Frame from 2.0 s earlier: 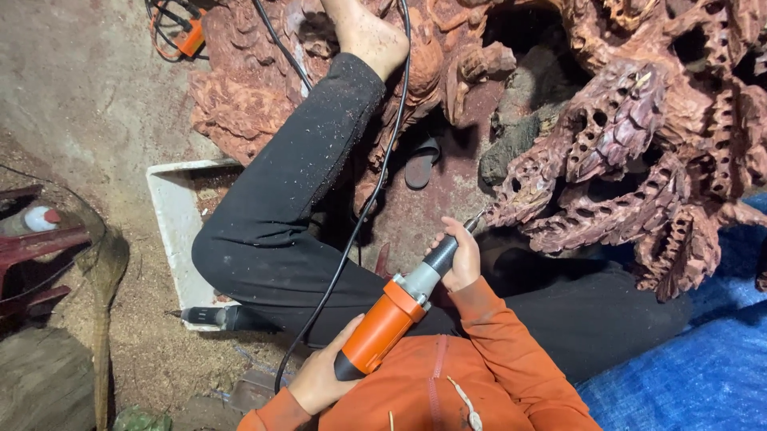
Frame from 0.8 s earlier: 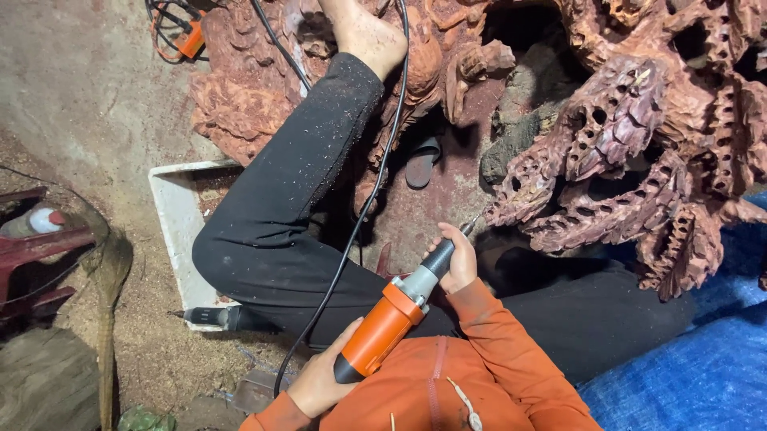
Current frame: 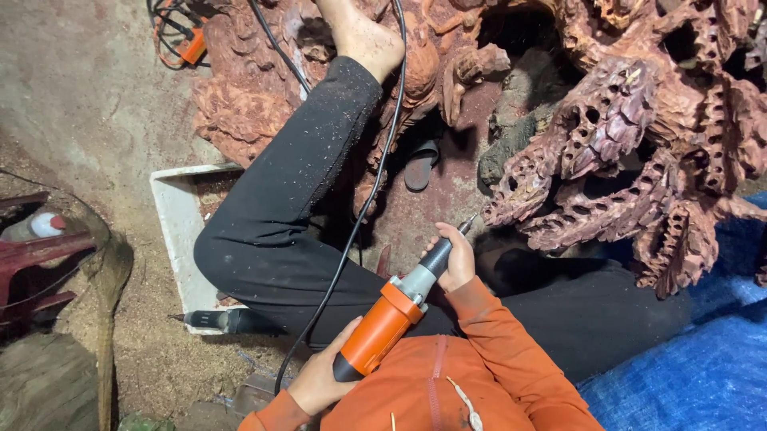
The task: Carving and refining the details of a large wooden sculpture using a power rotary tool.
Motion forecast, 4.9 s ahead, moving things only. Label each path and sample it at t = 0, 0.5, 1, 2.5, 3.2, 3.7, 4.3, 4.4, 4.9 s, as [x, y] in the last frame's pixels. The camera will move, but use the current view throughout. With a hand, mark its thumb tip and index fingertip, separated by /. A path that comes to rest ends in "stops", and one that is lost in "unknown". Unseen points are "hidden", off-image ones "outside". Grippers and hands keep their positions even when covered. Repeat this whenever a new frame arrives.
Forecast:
left hand: [370, 382]/[358, 318] [373, 377]/[362, 309] [369, 378]/[362, 311] [348, 378]/[358, 304] [334, 375]/[348, 303] [337, 380]/[349, 306] [335, 380]/[349, 306] stops
right hand: [446, 232]/[440, 223] [453, 225]/[449, 208] [450, 226]/[449, 210] [460, 228]/[457, 213] [457, 231]/[453, 220] [455, 232]/[450, 221] [455, 232]/[449, 225] stops

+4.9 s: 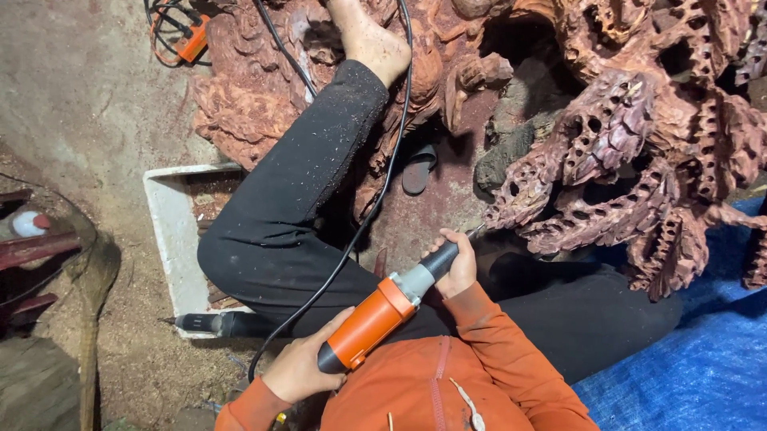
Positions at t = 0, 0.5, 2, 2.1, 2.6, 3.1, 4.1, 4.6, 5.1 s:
orange power rotary tool: [393, 302] [395, 300] [404, 295] [404, 295] [402, 294] [402, 294] [402, 299] [401, 298] [406, 288]
left hand: [337, 383]/[349, 309] [341, 381]/[352, 308] [357, 376]/[362, 303] [356, 376]/[362, 304] [354, 376]/[360, 303] [354, 373]/[363, 302] [365, 376]/[363, 308] [368, 370]/[362, 308] [356, 377]/[366, 296]
right hand: [451, 235]/[447, 231] [451, 233]/[448, 230] [458, 227]/[455, 226] [459, 228]/[456, 226] [455, 227]/[452, 227] [456, 228]/[453, 225] [455, 229]/[448, 221] [455, 225]/[450, 216] [458, 225]/[454, 223]

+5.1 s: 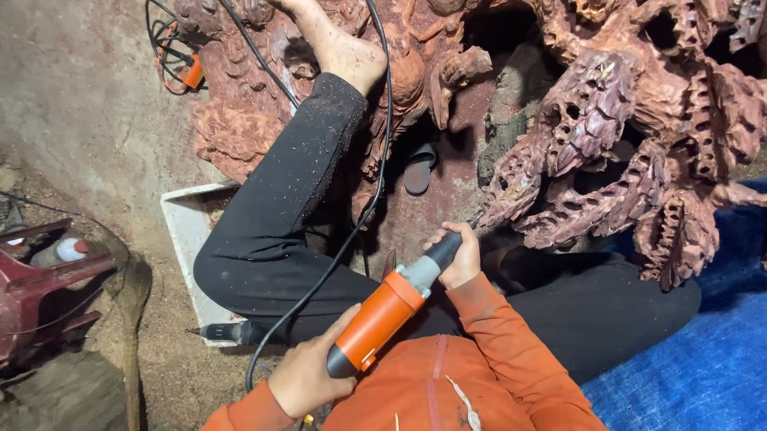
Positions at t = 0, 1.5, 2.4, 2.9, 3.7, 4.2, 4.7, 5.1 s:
orange power rotary tool: [400, 295] [395, 305] stops
left hand: [348, 387]/[357, 306] [353, 396]/[352, 319] [367, 380]/[355, 319] [370, 392]/[360, 321] [369, 386]/[354, 325] stops
right hand: [453, 225]/[449, 223] [444, 230]/[442, 232] [441, 230]/[439, 231] stops

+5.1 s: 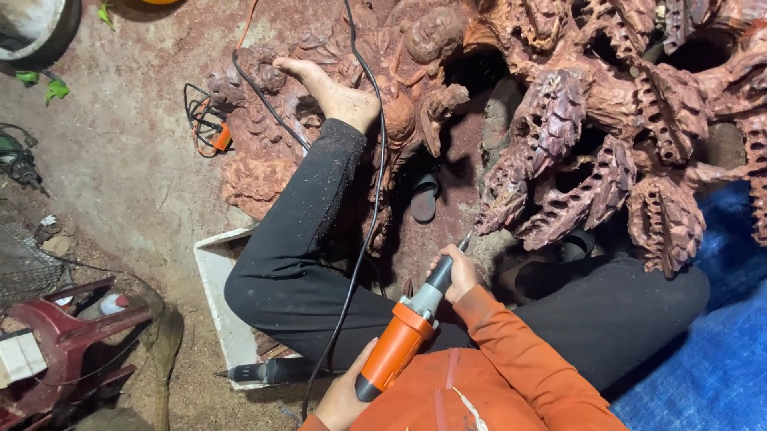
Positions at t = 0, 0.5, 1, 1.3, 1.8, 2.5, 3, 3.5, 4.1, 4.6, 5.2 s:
orange power rotary tool: [411, 323] [409, 322] [410, 322] [412, 320] [413, 317] [414, 313] [415, 311] [420, 302] [432, 259] [441, 254] [417, 272]
left hand: [390, 393]/[374, 341] [388, 392]/[372, 338] [389, 393]/[372, 339] [390, 391]/[373, 335] [393, 386]/[374, 332] [394, 384]/[376, 329] [395, 384]/[378, 328] [385, 391]/[379, 319] [394, 331]/[405, 254] [403, 313]/[424, 238] [366, 361]/[378, 274]
right hand: [445, 250]/[444, 252] [446, 250]/[445, 250] [446, 248]/[445, 247] [449, 246]/[449, 246] [449, 242]/[450, 243] [450, 238]/[450, 239] [451, 236]/[455, 225] [457, 229]/[457, 229] [469, 215]/[468, 220] stops

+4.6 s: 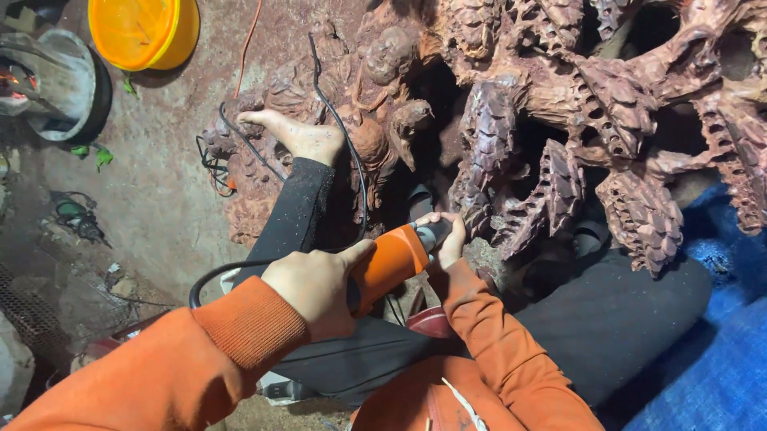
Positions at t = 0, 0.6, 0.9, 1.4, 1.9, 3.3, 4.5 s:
orange power rotary tool: [404, 254] [383, 274] [382, 301] [395, 294] [396, 295] [395, 295] [406, 297]
left hand: [342, 317]/[367, 242] [320, 365]/[331, 281] [341, 375]/[349, 320] [355, 360]/[361, 311] [359, 360]/[365, 312] [365, 360]/[367, 312] [191, 125]/[247, 118]
right hand: [443, 212]/[442, 216] [440, 214]/[438, 217] [426, 224]/[423, 227] [431, 221]/[431, 215] [430, 218]/[430, 216] [429, 216]/[428, 217] [423, 238]/[431, 237]

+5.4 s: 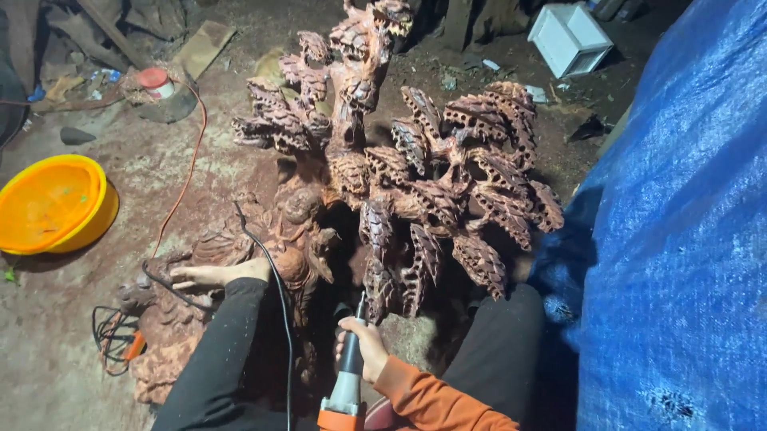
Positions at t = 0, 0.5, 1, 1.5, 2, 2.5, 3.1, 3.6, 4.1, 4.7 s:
orange power rotary tool: [342, 405] outside [361, 412] [352, 402] stops
right hand: [347, 325]/[345, 324] [346, 334]/[343, 337] [363, 325]/[368, 320] [365, 324]/[369, 314] [365, 324]/[368, 314] [365, 324]/[369, 311] [366, 324]/[368, 315] [370, 324]/[373, 311] stops

